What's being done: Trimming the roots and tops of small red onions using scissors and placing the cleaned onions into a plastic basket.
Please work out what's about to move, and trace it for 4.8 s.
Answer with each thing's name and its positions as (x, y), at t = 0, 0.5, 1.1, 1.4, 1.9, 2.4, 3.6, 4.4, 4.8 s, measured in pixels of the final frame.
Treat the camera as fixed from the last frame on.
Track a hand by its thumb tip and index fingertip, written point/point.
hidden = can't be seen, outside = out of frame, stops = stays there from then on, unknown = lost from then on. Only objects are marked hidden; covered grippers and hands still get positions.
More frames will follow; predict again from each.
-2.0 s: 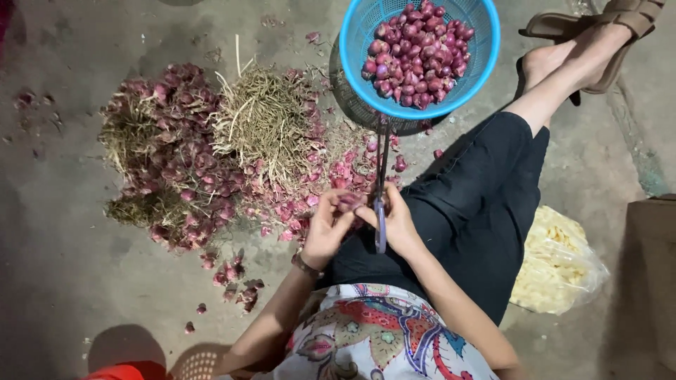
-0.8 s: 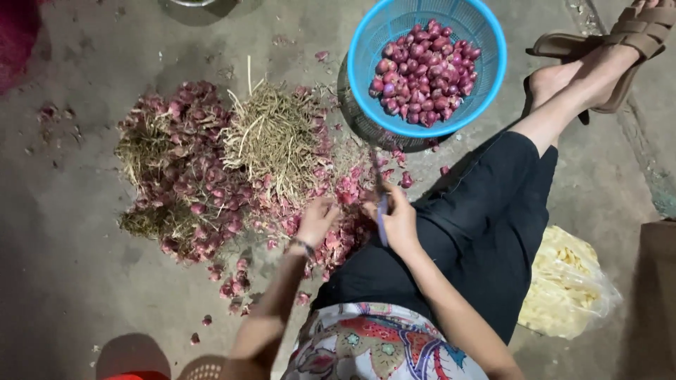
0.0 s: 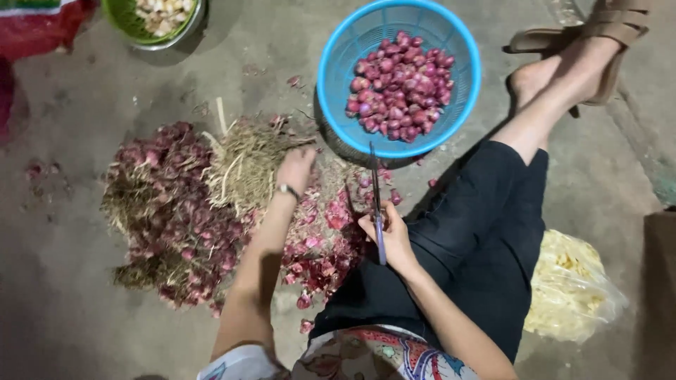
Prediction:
purple-handled scissors: (377, 209) (335, 239) (318, 239) (330, 232) (324, 247) (324, 240) (388, 279) (383, 265) (361, 258)
small red onion: hidden (269, 217) (272, 226) (289, 233) (278, 240) (285, 240) (359, 268) (354, 256) (338, 254)
left hand: (320, 156)/(316, 167) (281, 213)/(265, 204) (286, 228)/(257, 215) (301, 240)/(281, 218) (277, 233)/(265, 226) (290, 249)/(277, 229) (353, 279)/(358, 260) (339, 253)/(346, 250) (349, 268)/(339, 244)
right hand: (361, 220)/(370, 208) (325, 248)/(342, 247) (307, 248)/(326, 249) (317, 246)/(325, 243) (313, 254)/(327, 256) (312, 254)/(324, 242) (360, 288)/(376, 253) (359, 275)/(375, 254) (355, 273)/(362, 246)

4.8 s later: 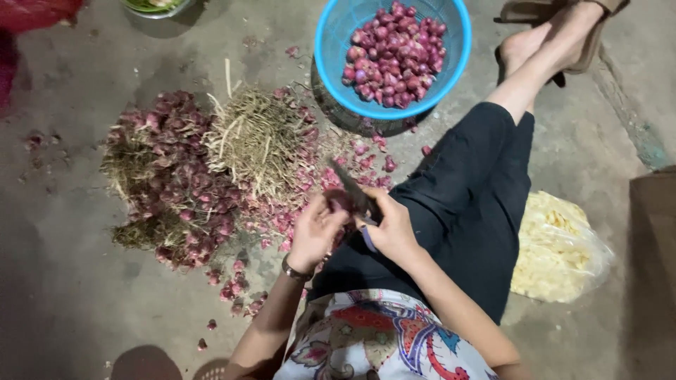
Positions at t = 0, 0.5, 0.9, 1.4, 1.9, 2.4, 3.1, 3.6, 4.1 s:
purple-handled scissors: (360, 206) (340, 204) (388, 158) (367, 167) (329, 201) (331, 200) (406, 206) (417, 213) (404, 219)
small red onion: (338, 201) (307, 194) (339, 103) hidden hidden hidden hidden hidden hidden
small red onion: hidden hidden hidden hidden (284, 199) (296, 196) (377, 203) (395, 202) (382, 210)
left hand: (348, 214)/(339, 192) (292, 193)/(292, 183) (316, 114)/(320, 101) (319, 150)/(315, 141) (276, 192)/(276, 188) (288, 192)/(289, 182) (370, 213)/(365, 195) (385, 209)/(383, 202) (381, 217)/(373, 227)
right hand: (355, 221)/(361, 194) (336, 223)/(345, 197) (369, 165)/(379, 165) (355, 174)/(362, 171) (323, 206)/(340, 214) (327, 219)/(333, 203) (374, 216)/(395, 196) (401, 218)/(423, 200) (387, 221)/(406, 201)

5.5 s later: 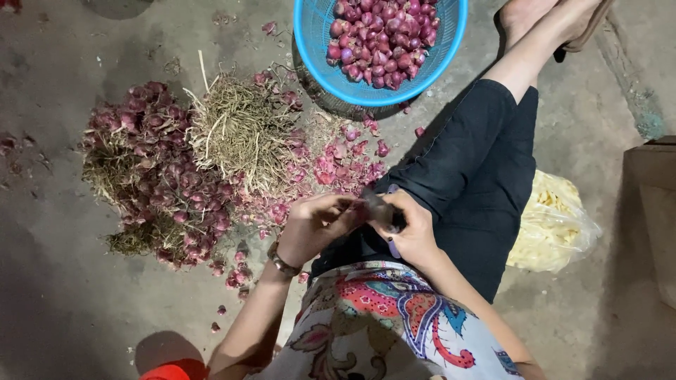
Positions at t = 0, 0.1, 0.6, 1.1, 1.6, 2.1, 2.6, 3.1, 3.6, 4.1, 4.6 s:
purple-handled scissors: (384, 216) (383, 217) (407, 188) (402, 191) (400, 192) (399, 188) (391, 199) (365, 194) (371, 199) (402, 174) (388, 184)
small red onion: (357, 210) (355, 211) (365, 195) (367, 193) (368, 191) (367, 192) (339, 183) (330, 182) (333, 180) (363, 191) (355, 192)
left hand: (353, 211)/(358, 200) (349, 205)/(356, 204) (357, 211)/(355, 191) (354, 207)/(354, 184) (352, 197)/(355, 201) (357, 200)/(361, 180) (337, 176)/(342, 166) (326, 181)/(327, 168) (325, 182)/(325, 171) (357, 209)/(354, 186) (365, 203)/(356, 177)
right hand: (371, 218)/(381, 202) (366, 221)/(377, 202) (378, 204)/(391, 185) (376, 209)/(391, 189) (373, 209)/(391, 186) (371, 209)/(387, 185) (373, 206)/(387, 186) (356, 218)/(372, 185) (364, 220)/(378, 198) (367, 193)/(384, 168) (363, 193)/(382, 169)

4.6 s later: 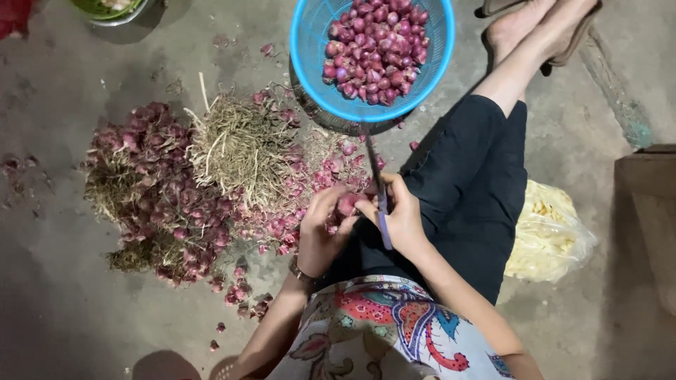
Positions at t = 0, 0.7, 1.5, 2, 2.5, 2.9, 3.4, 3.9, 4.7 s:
purple-handled scissors: (380, 195) (354, 196) (510, 166) outside (543, 204) (476, 109) (471, 55) (499, 54) (435, 106)
blue plastic basket of onions: (372, 43) (372, 43) (372, 43) (372, 43) (372, 43) (372, 43) (379, 24) (412, 6) (359, 2)
onion bunch with pale dried stalks: (243, 145) (243, 145) (243, 145) (243, 145) (228, 152) (243, 147) (248, 61) (240, 91) (231, 68)
left hand: (359, 214)/(349, 189) (333, 225)/(334, 194) (286, 215)/(257, 204) (260, 238)/(243, 210) (264, 187)/(214, 164) (250, 155)/(227, 131) (267, 78)/(259, 70) (207, 115)/(202, 107) (274, 99)/(266, 90)
right hand: (356, 205)/(374, 181) (330, 220)/(343, 192) (508, 150)/(498, 145) outside (380, 162)/(376, 162) (462, 113)/(475, 110) (453, 68)/(465, 61) (479, 66)/(495, 56) (422, 103)/(434, 92)

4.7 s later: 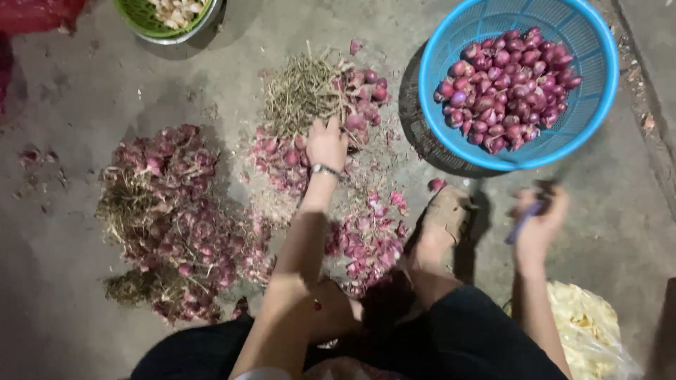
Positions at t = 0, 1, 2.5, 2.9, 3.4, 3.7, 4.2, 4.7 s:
purple-handled scissors: (541, 201) (375, 210) (401, 201) (405, 204) (407, 206) (415, 200) (407, 205) (408, 205)
onion bunch with pale dried stalks: (309, 100) (315, 120) stops
small red onion: hidden (333, 191) (379, 204) (385, 210) (391, 212) (386, 213) (386, 219) (383, 225)
left hand: (342, 133)/(335, 123) (332, 194)/(327, 183) (375, 210)/(372, 195) (382, 214)/(384, 201) (375, 205)/(380, 203) (369, 210)/(371, 208) (381, 219)/(379, 226) (373, 220)/(373, 223)
right hand: (526, 192)/(542, 183) (368, 219)/(377, 213) (383, 216)/(394, 192) (383, 222)/(397, 195) (387, 218)/(399, 194) (397, 216)/(404, 197) (390, 222)/(395, 202) (397, 224)/(394, 205)

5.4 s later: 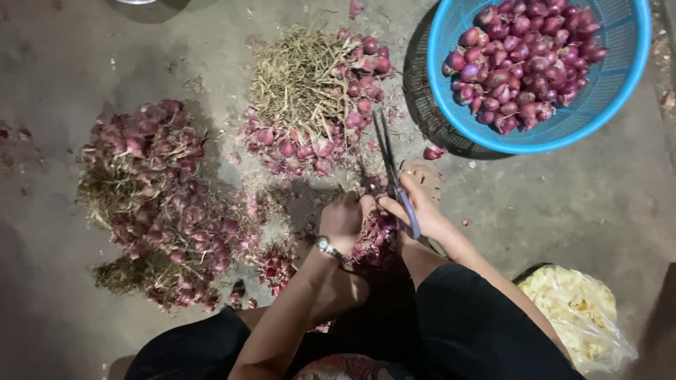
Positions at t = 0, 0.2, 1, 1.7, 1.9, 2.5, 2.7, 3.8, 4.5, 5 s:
purple-handled scissors: (395, 183) (378, 193) (390, 183) (395, 205) (394, 207) (400, 193) (378, 197) (371, 192) (381, 197) (391, 192)
small red onion: (377, 203) (362, 210) (364, 196) (350, 195) (348, 195) hidden hidden hidden hidden hidden
small red onion: hidden hidden hidden hidden hidden hidden (307, 154) (318, 181) (332, 174) (339, 173)
left hand: (371, 211)/(361, 207) (363, 228)/(358, 228) (346, 216)/(335, 187) (359, 198)/(353, 187) (358, 200)/(352, 194) (289, 145)/(287, 144) (319, 154)/(301, 154) (317, 188)/(311, 176) (327, 178)/(325, 165) (345, 184)/(337, 163)
right hand: (382, 203)/(385, 184) (371, 219)/(367, 197) (368, 200)/(376, 170) (400, 228)/(400, 200) (399, 226)/(401, 206) (400, 211)/(401, 192) (375, 213)/(380, 200) (373, 216)/(378, 183) (379, 221)/(384, 191) (377, 208)/(388, 187)

